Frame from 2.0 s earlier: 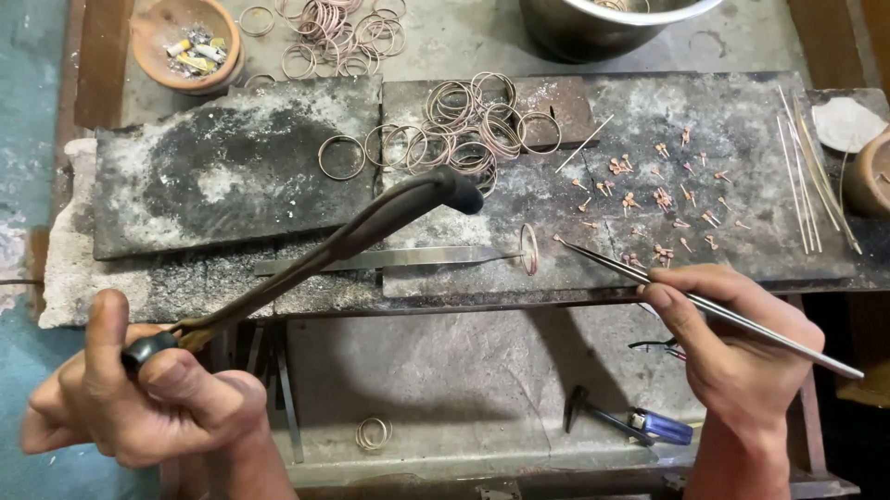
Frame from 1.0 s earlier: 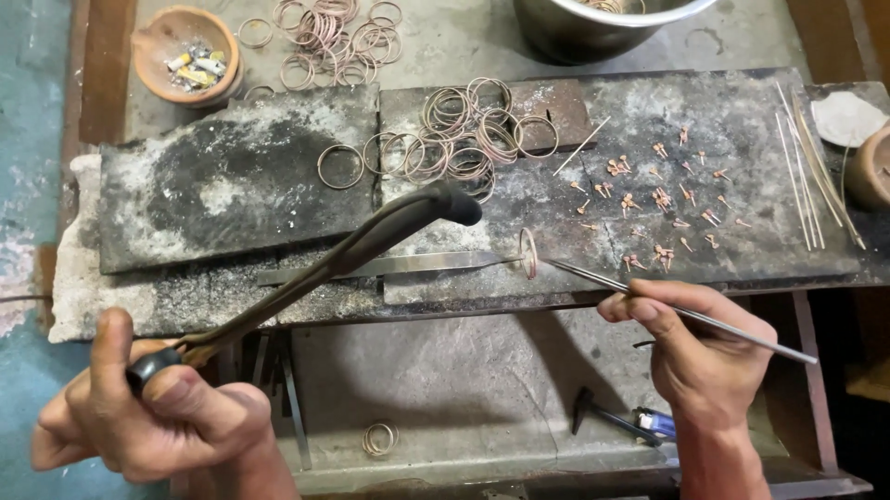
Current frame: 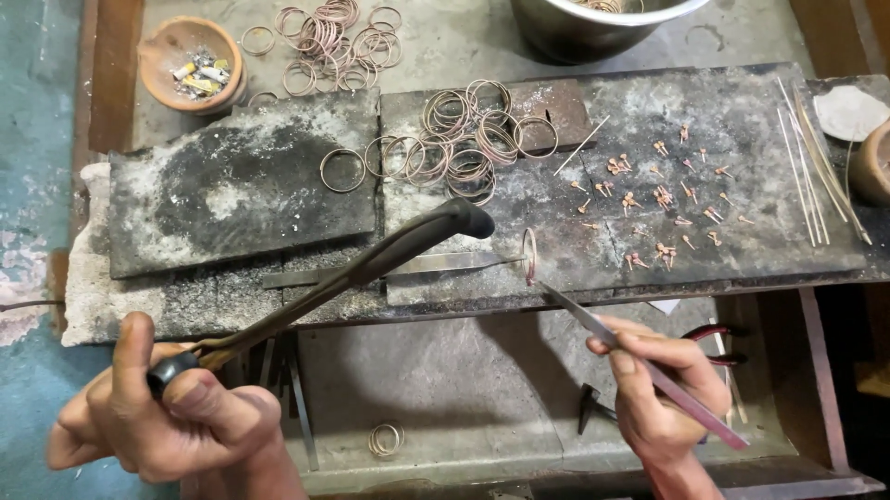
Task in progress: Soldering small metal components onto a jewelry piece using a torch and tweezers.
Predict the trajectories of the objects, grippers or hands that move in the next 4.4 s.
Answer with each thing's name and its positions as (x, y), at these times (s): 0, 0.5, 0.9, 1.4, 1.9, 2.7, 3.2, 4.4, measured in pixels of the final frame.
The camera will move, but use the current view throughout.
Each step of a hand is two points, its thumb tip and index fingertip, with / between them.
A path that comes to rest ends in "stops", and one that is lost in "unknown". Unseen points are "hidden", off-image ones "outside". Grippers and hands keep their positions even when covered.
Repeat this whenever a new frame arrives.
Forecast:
brass soldering torch: (338, 282) (339, 281) (340, 280) (347, 290) (384, 331) (382, 325) stops
long steel tweezers: (642, 364) (611, 369) (622, 387) (655, 354) (654, 316) (657, 319) (657, 311) (654, 309)
tiny copper stud: (533, 282) (511, 284) (507, 299) (561, 242) (542, 261) stops
left hand: (177, 385)/(135, 317) (180, 384)/(135, 317) (177, 383)/(142, 315) (185, 391)/(142, 321) (228, 407)/(193, 336) (227, 399)/(185, 331) (220, 403)/(179, 333) (220, 404)/(180, 331)
right hand: (619, 355)/(628, 343) (583, 356)/(590, 344) (601, 374)/(605, 362) (616, 317)/(625, 314) (637, 318)/(646, 300) (642, 322)/(654, 310) (642, 316)/(650, 299) (639, 314)/(646, 298)

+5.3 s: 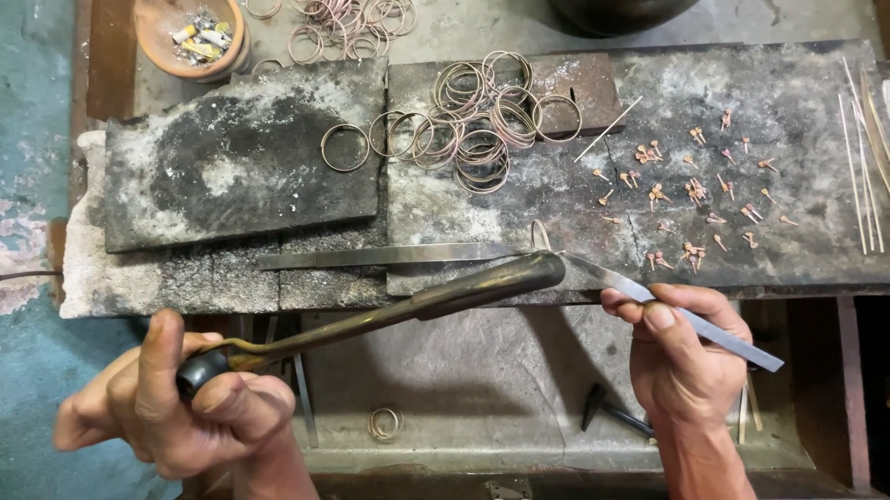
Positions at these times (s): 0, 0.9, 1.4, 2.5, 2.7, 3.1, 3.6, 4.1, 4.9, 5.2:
brass soldering torch: (375, 318) (373, 323) (371, 322) (373, 328) (373, 329) (372, 329) (372, 330) (371, 330) (319, 286) (319, 285)
left hand: (207, 398)/(171, 316) (197, 402)/(165, 319) (190, 407)/(155, 324) (194, 410)/(154, 324) (191, 412)/(154, 328) (190, 414)/(152, 329) (192, 414)/(153, 329) (187, 414)/(150, 329) (151, 413)/(83, 348) (154, 408)/(89, 344)

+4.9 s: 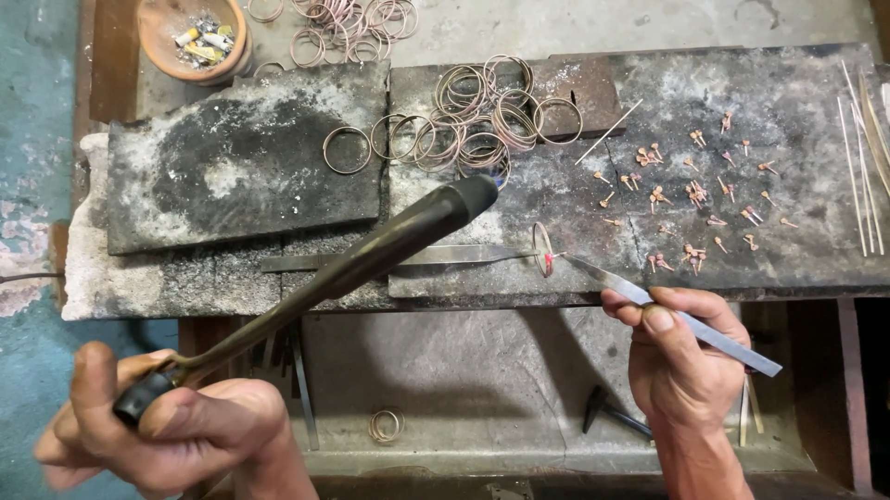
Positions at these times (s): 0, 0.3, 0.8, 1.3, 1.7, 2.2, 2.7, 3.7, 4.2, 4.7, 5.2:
brass soldering torch: (320, 287) (320, 287) (372, 326) (382, 328) (382, 328) (382, 329) (383, 330) (355, 313) (327, 281) (325, 281) (288, 264)
long steel tweezers: (670, 312) (676, 318) (679, 317) (676, 315) (675, 315) (675, 317) (675, 317) (673, 314) (680, 305) outside (725, 135)
left hand: (153, 415)/(85, 350) (156, 410)/(91, 345) (196, 417)/(151, 336) (205, 414)/(162, 333) (205, 416)/(166, 331) (206, 415)/(161, 332) (205, 418)/(160, 335) (184, 414)/(125, 339) (171, 385)/(117, 319) (154, 392)/(127, 317) (135, 375)/(103, 319)
right hand: (654, 317)/(663, 298) (665, 321)/(666, 296) (659, 317)/(664, 293) (657, 317)/(663, 293) (658, 317)/(663, 293) (658, 318)/(663, 294) (659, 318)/(663, 297) (658, 317)/(662, 295) (641, 284)/(633, 279) outside (650, 122)/(662, 104)

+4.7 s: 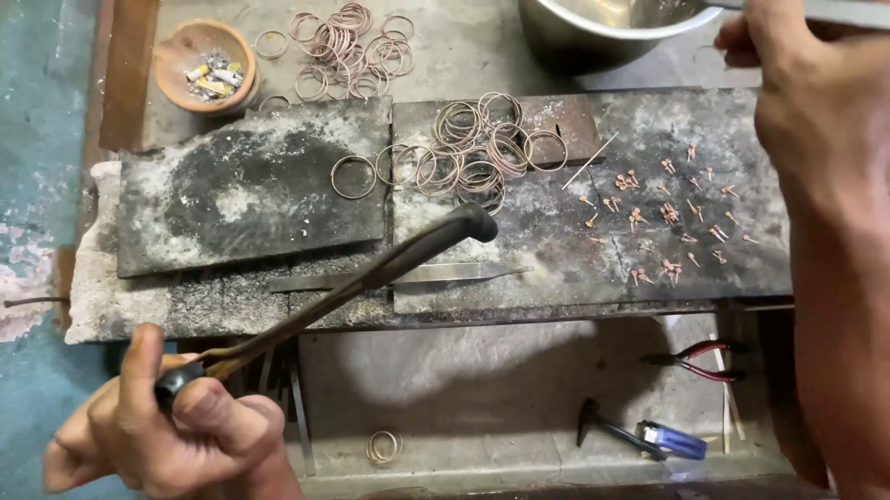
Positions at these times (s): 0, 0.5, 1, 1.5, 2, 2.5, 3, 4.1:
brass soldering torch: (338, 296) (305, 280) (280, 185) (528, 162) (532, 154) (532, 165) (533, 163) (279, 291)
long steel tweezers: (793, 7) (690, 162) (724, 180) (671, 336) (653, 328) (655, 325) (652, 314) (717, 254)
copper wire ring: (547, 150) (547, 150) (560, 159) (545, 265) (535, 267) stops
left hand: (183, 400)/(151, 332) (169, 383)/(128, 334) (197, 315)/(149, 279) (437, 293)/(419, 266) (431, 290)/(417, 257) (427, 286)/(419, 258) (427, 288)/(419, 258) (135, 402)/(104, 359)
right hand: outside/(723, 30) (626, 151)/(635, 136) (646, 163)/(653, 150) (635, 315)/(635, 308) (624, 314)/(626, 305) (628, 311)/(622, 307) (621, 301)/(616, 297) (679, 227)/(684, 212)

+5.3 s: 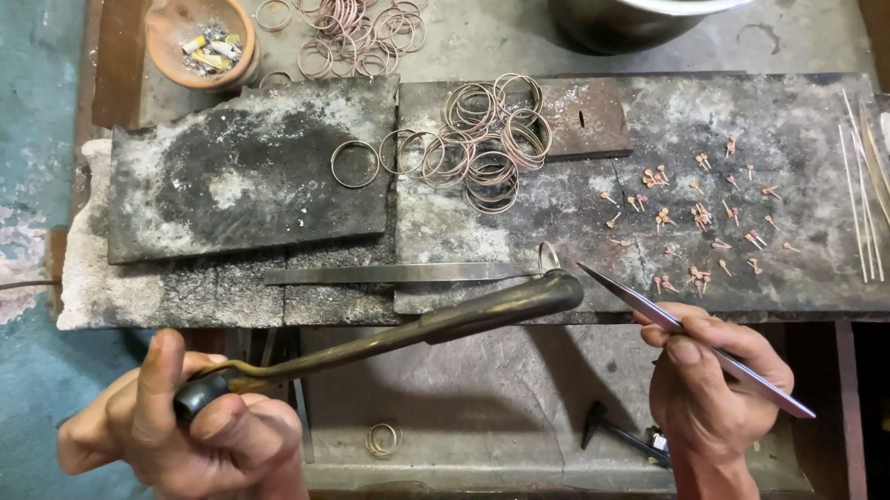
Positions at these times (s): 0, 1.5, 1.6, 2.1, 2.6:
brass soldering torch: (385, 342) (386, 339) (385, 338) (385, 336) (324, 286)
long steel tweezers: (694, 337) (691, 341) (691, 340) (691, 339) (769, 277)
left hand: (203, 418)/(167, 334) (206, 414)/(168, 330) (204, 415)/(166, 330) (204, 414)/(166, 330) (161, 397)/(102, 326)
right hand: (679, 350)/(698, 326) (676, 353)/(693, 331) (674, 354)/(693, 329) (673, 352)/(689, 329) (709, 248)/(717, 238)

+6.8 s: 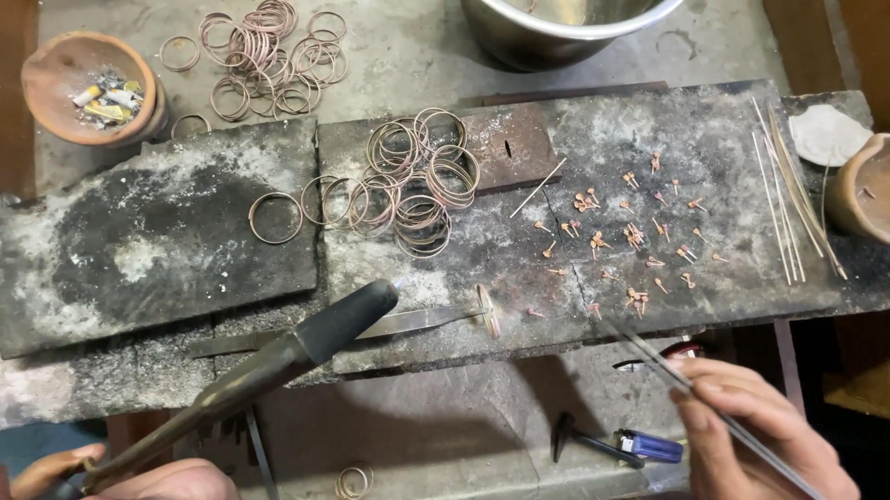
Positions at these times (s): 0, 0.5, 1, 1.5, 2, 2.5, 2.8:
brass soldering torch: hidden hidden (243, 387) (248, 385) (251, 389) (243, 410) (247, 412)
long steel tweezers: (709, 406) (704, 404) (678, 390) (714, 413) (696, 404) (680, 359) (668, 356)
tiny copper stud: (594, 310) (594, 310) (563, 301) stops
right hand: (688, 401)/(697, 390) (688, 405)/(704, 391) (666, 381)/(669, 375) (671, 399)/(681, 380) (659, 396)/(669, 380) (621, 362)/(628, 344) (608, 361)/(614, 339)

